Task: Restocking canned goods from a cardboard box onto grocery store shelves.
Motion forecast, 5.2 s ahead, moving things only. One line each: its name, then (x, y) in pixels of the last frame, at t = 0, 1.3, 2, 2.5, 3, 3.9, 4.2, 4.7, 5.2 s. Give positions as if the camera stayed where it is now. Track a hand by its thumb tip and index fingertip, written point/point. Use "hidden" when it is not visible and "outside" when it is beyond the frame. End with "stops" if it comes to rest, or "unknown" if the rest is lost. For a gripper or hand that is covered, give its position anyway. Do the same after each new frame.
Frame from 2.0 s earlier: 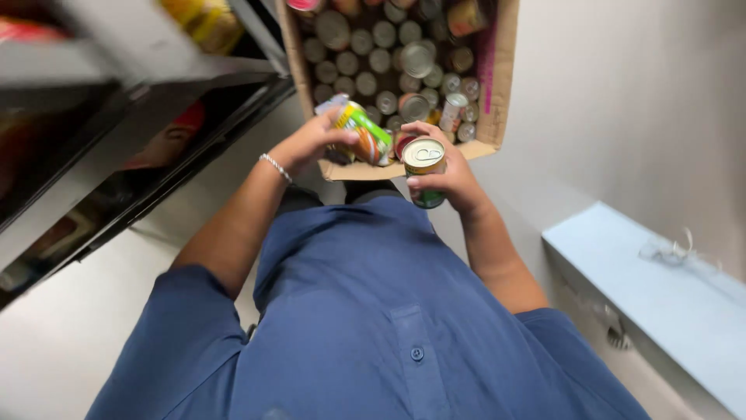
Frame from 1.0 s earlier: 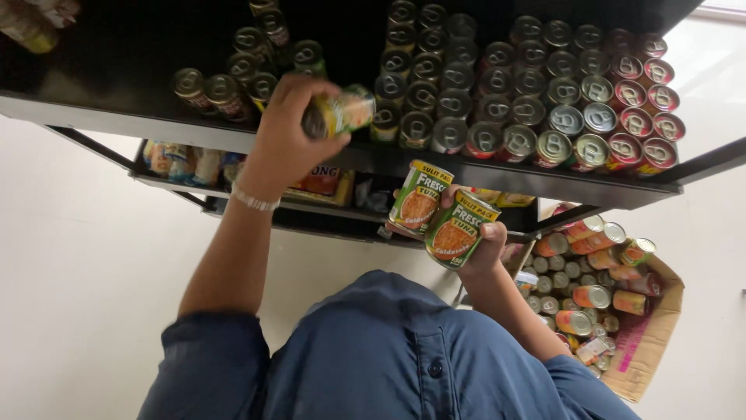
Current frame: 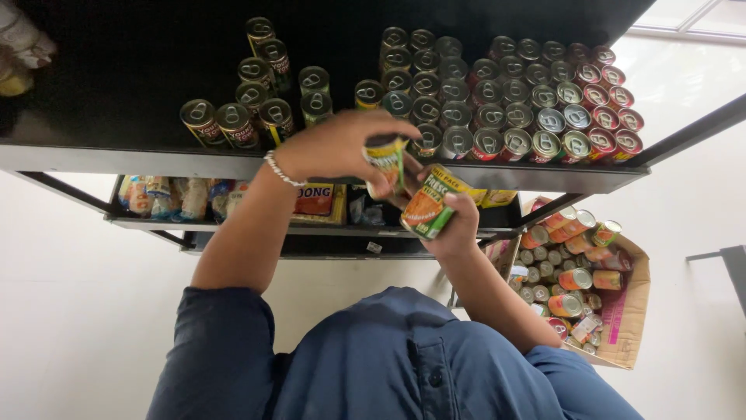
green and yellow Fresco tuna can: (386, 163) (350, 86) (350, 86) hidden hidden hidden hidden hidden hidden
green and yellow Fresco tuna can: (434, 203) (375, 152) (355, 111) hidden hidden hidden hidden hidden hidden
light green sardine can: hidden hidden hidden hidden (469, 305) (469, 305) (469, 305) (447, 308) (449, 307)
wide red-lidded can: hidden hidden (530, 320) (530, 320) (530, 320) (530, 320) (530, 320) (530, 320) (526, 303)
white and green can with silver lid: hidden hidden hidden hidden (522, 324) (477, 307) (496, 309) (516, 302) (525, 301)
white-labelled can: hidden hidden hidden (488, 267) (488, 267) (453, 279) hidden hidden hidden
left hand: (380, 194)/(415, 140) (378, 178)/(393, 128) (345, 122)/(360, 82) (394, 263)/(383, 262) (469, 297)/(463, 307) (445, 288)/(448, 268) unknown
right hand: (447, 194)/(420, 173) (382, 189)/(391, 153) (359, 200)/(359, 162) (405, 268)/(404, 266) (488, 342)/(487, 340) (453, 327)/(465, 307) (470, 322)/(486, 311) (488, 318)/(504, 307) (491, 324)/(514, 323)

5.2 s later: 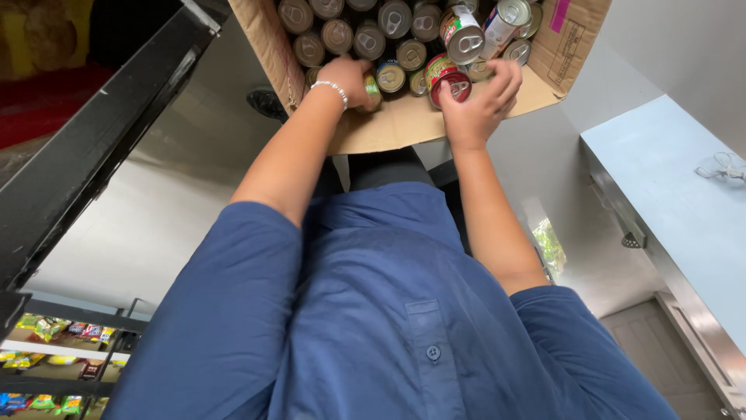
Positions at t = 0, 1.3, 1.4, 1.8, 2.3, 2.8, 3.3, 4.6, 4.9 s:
light green sardine can: (368, 90) (345, 93) (344, 92) (345, 96) (343, 101) (335, 106) (358, 219) outside outside
light green sardine can: hidden hidden (448, 79) (443, 80) (438, 81) (434, 82) (471, 134) outside outside
wide red-lidded can: (449, 83) (398, 84) stops
left hand: (366, 104)/(364, 68) (345, 111)/(342, 61) (343, 112)/(345, 57) (341, 111)/(347, 62) (334, 114)/(346, 65) (327, 117)/(337, 74) (312, 196)/(380, 137) outside outside
right hand: (442, 84)/(482, 61) (408, 78)/(415, 70) (428, 95)/(444, 87) (420, 83)/(460, 64) (427, 77)/(452, 68) (432, 93)/(446, 72) (470, 159)/(482, 116) outside outside

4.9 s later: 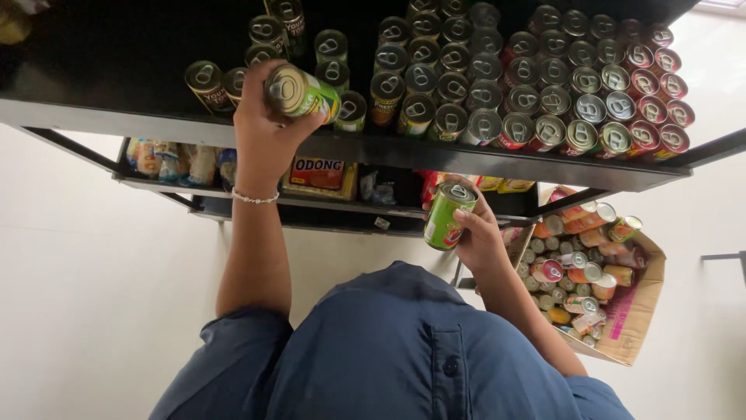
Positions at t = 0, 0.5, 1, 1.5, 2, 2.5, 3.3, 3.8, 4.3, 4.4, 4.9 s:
light green sardine can: (303, 94) (325, 96) (340, 95) (351, 85) (344, 81) (344, 81) (367, 86) (366, 97) stops
light green sardine can: (449, 215) (440, 211) (435, 212) (432, 212) (434, 190) (429, 190) (424, 188) (426, 187) (431, 179) stops
green pull-tab can: (331, 45) (331, 45) (331, 45) (331, 45) (331, 45) (331, 45) (331, 45) (365, 10) (394, 22) stops
green pull-tab can: (333, 75) (333, 75) (333, 75) (333, 75) (333, 75) (333, 75) (333, 75) (371, 37) (376, 43) (373, 43) (378, 36)
black and yellow Young's Town can: (238, 85) (238, 85) (238, 85) (238, 85) (250, 76) (232, 77) (267, 99) stops
black and yellow Young's Town can: (298, 80) (298, 80) (298, 80) (298, 80) (317, 76) (307, 77) (294, 77) stops
left hand: (320, 113)/(285, 67) (334, 109)/(314, 71) (331, 105)/(333, 62) (336, 97)/(354, 58) (316, 85)/(320, 45) (300, 93)/(314, 66) (370, 115)/(354, 68) (393, 50)/(350, 4) (379, 49)/(361, 30) (374, 50)/(354, 35) (372, 97)/(370, 68)
right hand: (457, 214)/(450, 179) (446, 211)/(441, 176) (440, 211)/(433, 177) (437, 210)/(431, 173) (440, 189)/(436, 150) (434, 190)/(432, 151) (427, 187)/(425, 149) (428, 185)/(427, 148) (434, 176)/(434, 141) (434, 175)/(435, 140) (440, 175)/(447, 138)

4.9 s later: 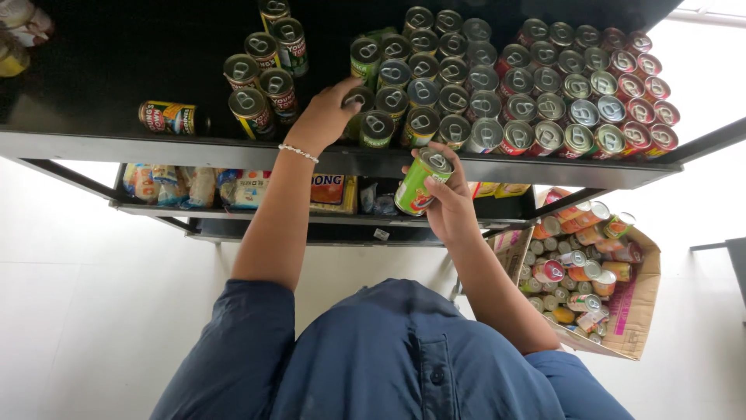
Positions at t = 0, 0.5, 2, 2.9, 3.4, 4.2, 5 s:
light green sardine can: (356, 105) (365, 77) (386, 31) (386, 31) (386, 31) (362, 104) (357, 93)
light green sardine can: (423, 182) (417, 179) (366, 125) (381, 73) (364, 95) (352, 145) (352, 146)
green pull-tab can: (382, 36) hidden hidden hidden (364, 27) (365, 55) (365, 55)
green pull-tab can: (375, 128) (375, 128) (375, 128) (375, 128) (375, 128) (375, 128) (357, 114)
left hand: (361, 106)/(359, 78) (372, 84)/(348, 59) (349, 64)/(352, 62) (402, 22)/(404, 16) (371, 34)/(359, 30) (349, 85)/(354, 72) (348, 112)/(339, 106)
right hand: (429, 180)/(434, 146) (421, 180)/(427, 144) (358, 139)/(362, 110) (362, 115)/(370, 83) (362, 142)/(356, 108) (345, 166)/(348, 127) (350, 178)/(373, 137)

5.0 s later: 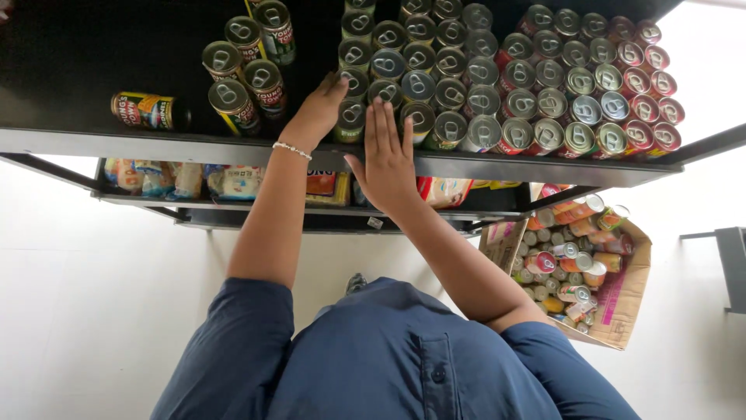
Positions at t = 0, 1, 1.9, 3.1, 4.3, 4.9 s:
wide red-lidded can: (542, 262) (542, 262) (519, 253) (537, 260) stops
light green sardine can: hidden hidden hidden (496, 319) (516, 333) (507, 346)
green Vinta sardine can: hidden hidden hidden hidden (476, 294) (496, 325)
left hand: (345, 79)/(335, 71) (440, 292)/(446, 281) (469, 265)/(475, 242) (464, 295)/(469, 291) (466, 297)/(480, 289) (508, 304)/(506, 296)
right hand: (348, 156)/(373, 109) (485, 314)/(483, 311) (448, 288)/(457, 292) (499, 333)/(498, 315) (530, 341)/(512, 322) (518, 352)/(500, 339)

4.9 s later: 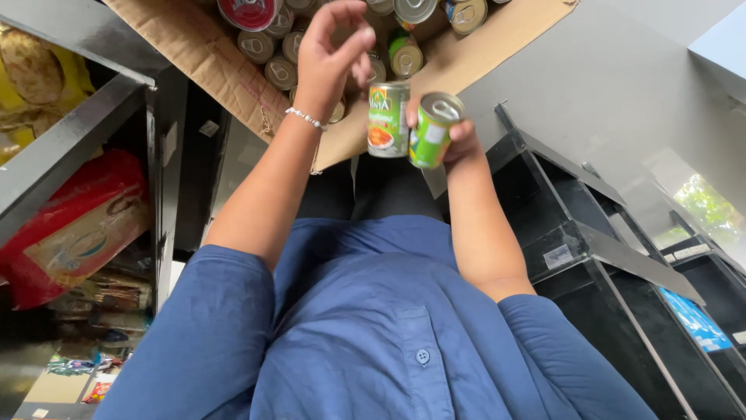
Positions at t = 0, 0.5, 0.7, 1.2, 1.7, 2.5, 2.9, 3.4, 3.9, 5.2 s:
light green sardine can: (434, 131) (431, 166) (434, 168) (454, 237) outside outside outside outside outside outside
green Vinta sardine can: (388, 119) (390, 155) (392, 160) (399, 217) (219, 385) outside outside outside outside outside
light green sardine can: hidden hidden (370, 50) (276, 152) outside outside outside outside outside outside
right hand: (456, 130)/(420, 123) (456, 169)/(414, 161) (459, 171)/(416, 164) (498, 240)/(438, 230) outside/(281, 379) outside outside outside outside outside

